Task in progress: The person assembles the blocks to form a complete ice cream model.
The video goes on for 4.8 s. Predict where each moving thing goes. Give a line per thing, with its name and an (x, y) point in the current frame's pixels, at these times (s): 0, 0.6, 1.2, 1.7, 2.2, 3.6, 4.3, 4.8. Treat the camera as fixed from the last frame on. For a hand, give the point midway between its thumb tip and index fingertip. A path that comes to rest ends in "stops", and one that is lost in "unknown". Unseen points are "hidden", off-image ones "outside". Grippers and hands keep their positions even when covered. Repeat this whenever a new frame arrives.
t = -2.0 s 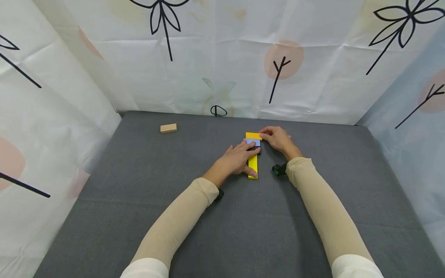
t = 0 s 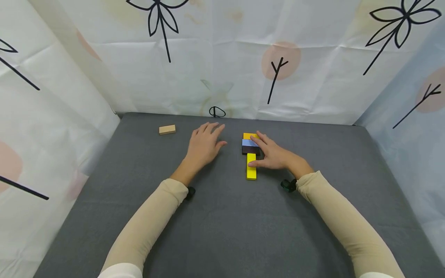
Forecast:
natural wood block: (167, 130) (168, 129) (168, 129) (168, 129) (171, 128) (189, 129) (205, 129) (217, 129)
left hand: (224, 134) (189, 125) (164, 124) (159, 125) (164, 126) (182, 127) (199, 126) (212, 126)

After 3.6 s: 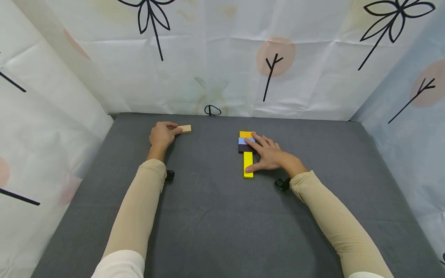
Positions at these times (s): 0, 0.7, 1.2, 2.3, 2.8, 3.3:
natural wood block: (184, 129) (200, 128) (212, 128) (233, 127) (239, 127) (246, 128)
left hand: (177, 127) (194, 125) (207, 125) (228, 124) (234, 124) (239, 125)

